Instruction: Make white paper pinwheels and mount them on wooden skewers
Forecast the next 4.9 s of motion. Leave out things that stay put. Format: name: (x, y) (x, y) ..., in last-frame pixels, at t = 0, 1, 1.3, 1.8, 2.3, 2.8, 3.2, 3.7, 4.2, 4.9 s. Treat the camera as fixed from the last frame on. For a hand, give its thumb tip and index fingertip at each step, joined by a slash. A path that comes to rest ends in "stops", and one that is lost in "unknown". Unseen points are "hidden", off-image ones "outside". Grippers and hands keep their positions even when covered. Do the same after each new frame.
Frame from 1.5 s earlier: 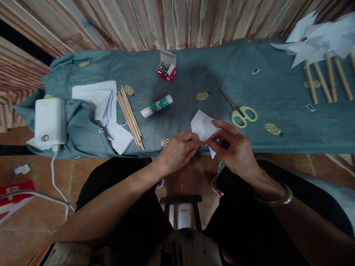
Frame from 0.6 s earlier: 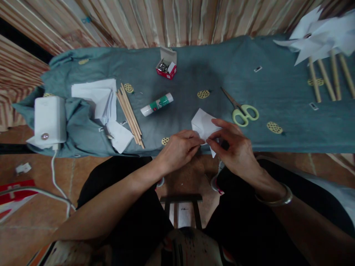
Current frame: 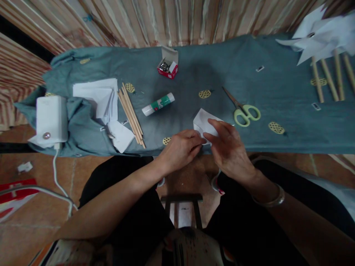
left hand: (200, 145)/(206, 145) (203, 143)/(200, 136) (202, 143)/(201, 140) (199, 146)/(197, 146) (201, 148)/(204, 144) stops
right hand: (212, 143)/(197, 134) (219, 139)/(208, 130) (219, 142)/(208, 133) (213, 141)/(210, 141) (208, 136)/(206, 138) (209, 137)/(208, 135) (209, 137)/(207, 135) (209, 138)/(206, 137) (209, 138)/(204, 136) (209, 138)/(199, 133)

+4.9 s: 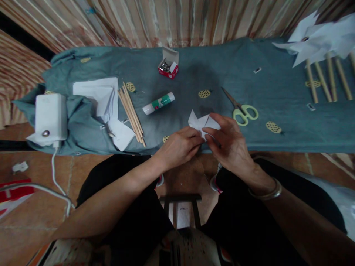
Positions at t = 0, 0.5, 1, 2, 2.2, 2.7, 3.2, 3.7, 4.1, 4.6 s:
left hand: (200, 145)/(204, 144) (200, 145)/(206, 143) (196, 140)/(200, 138) (197, 143)/(195, 143) (198, 146)/(195, 146) (197, 148)/(203, 143) stops
right hand: (209, 137)/(199, 131) (210, 141)/(197, 132) (224, 133)/(213, 116) (221, 142)/(213, 136) (213, 145)/(209, 140) (209, 138)/(206, 139) (207, 138)/(206, 130) (208, 138)/(205, 137) stops

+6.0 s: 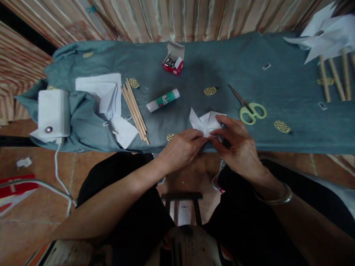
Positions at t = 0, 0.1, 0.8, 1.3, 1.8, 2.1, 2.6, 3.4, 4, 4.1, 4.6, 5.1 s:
white paper pinwheel: (206, 126) (206, 126) (205, 126) (206, 126) (206, 126) (206, 126) (206, 126) (203, 124) (202, 124) (201, 125) (204, 123) (201, 118)
left hand: (206, 144)/(208, 142) (206, 144)/(208, 141) (203, 143)/(210, 140) (204, 141)/(210, 138) (203, 139)/(209, 140) (203, 139)/(208, 139) (203, 139)/(207, 140) (203, 139)/(207, 140) (193, 127)/(197, 129) (191, 125)/(195, 127) (192, 114)/(192, 117) (204, 109)/(205, 118)
right hand: (213, 138)/(210, 136) (212, 138)/(209, 136) (211, 137)/(207, 136) (212, 138)/(209, 135) (212, 139)/(210, 137) (212, 139)/(209, 137) (213, 137)/(208, 134) (213, 139)/(199, 131) (212, 142)/(197, 128) (211, 142)/(197, 126) (210, 135)/(202, 128) (209, 132)/(200, 121)

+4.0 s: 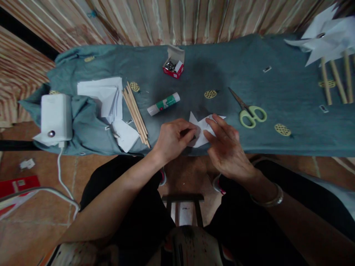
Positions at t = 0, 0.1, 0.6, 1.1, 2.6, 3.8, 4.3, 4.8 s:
white paper pinwheel: (202, 129) (201, 129) (204, 127) (201, 123) (202, 125) (202, 123) (198, 114) (176, 96)
left hand: (193, 131)/(198, 133) (192, 129)/(195, 131) (192, 119)/(192, 120) (204, 115)/(205, 123) (208, 127)/(203, 124) (207, 127)/(202, 126) (200, 116)/(197, 116) (177, 99)/(174, 102)
right hand: (212, 146)/(197, 132) (211, 146)/(198, 131) (211, 139)/(203, 132) (209, 136)/(201, 125) (211, 130)/(208, 131) (210, 128)/(209, 131) (219, 124)/(215, 120) (215, 118)/(212, 116)

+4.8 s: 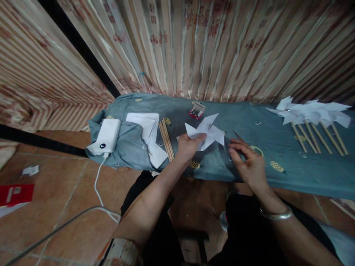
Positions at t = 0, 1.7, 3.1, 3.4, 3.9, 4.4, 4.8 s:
white paper pinwheel: (206, 133) (176, 116) (212, 128) (211, 129) (224, 136) (228, 137) (228, 138)
left hand: (208, 135)/(204, 136) (178, 117)/(175, 116) (215, 128)/(210, 130) (213, 130)/(209, 132) (225, 138)/(224, 138) (232, 139)/(228, 139) (232, 140)/(229, 140)

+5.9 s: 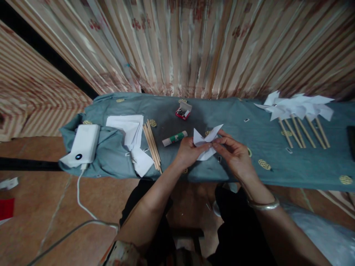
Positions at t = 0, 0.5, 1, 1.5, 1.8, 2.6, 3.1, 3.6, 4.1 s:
left hand: (213, 145)/(209, 147) (211, 145)/(206, 145) (208, 144)/(204, 148) (207, 142)/(205, 145) (207, 142)/(206, 144) (205, 143)/(205, 144) stops
right hand: (213, 144)/(213, 145) (210, 145)/(215, 131) (208, 144)/(215, 131) (207, 143)/(215, 130) (207, 142)/(214, 131) (207, 142)/(211, 133) (206, 142)/(211, 134) stops

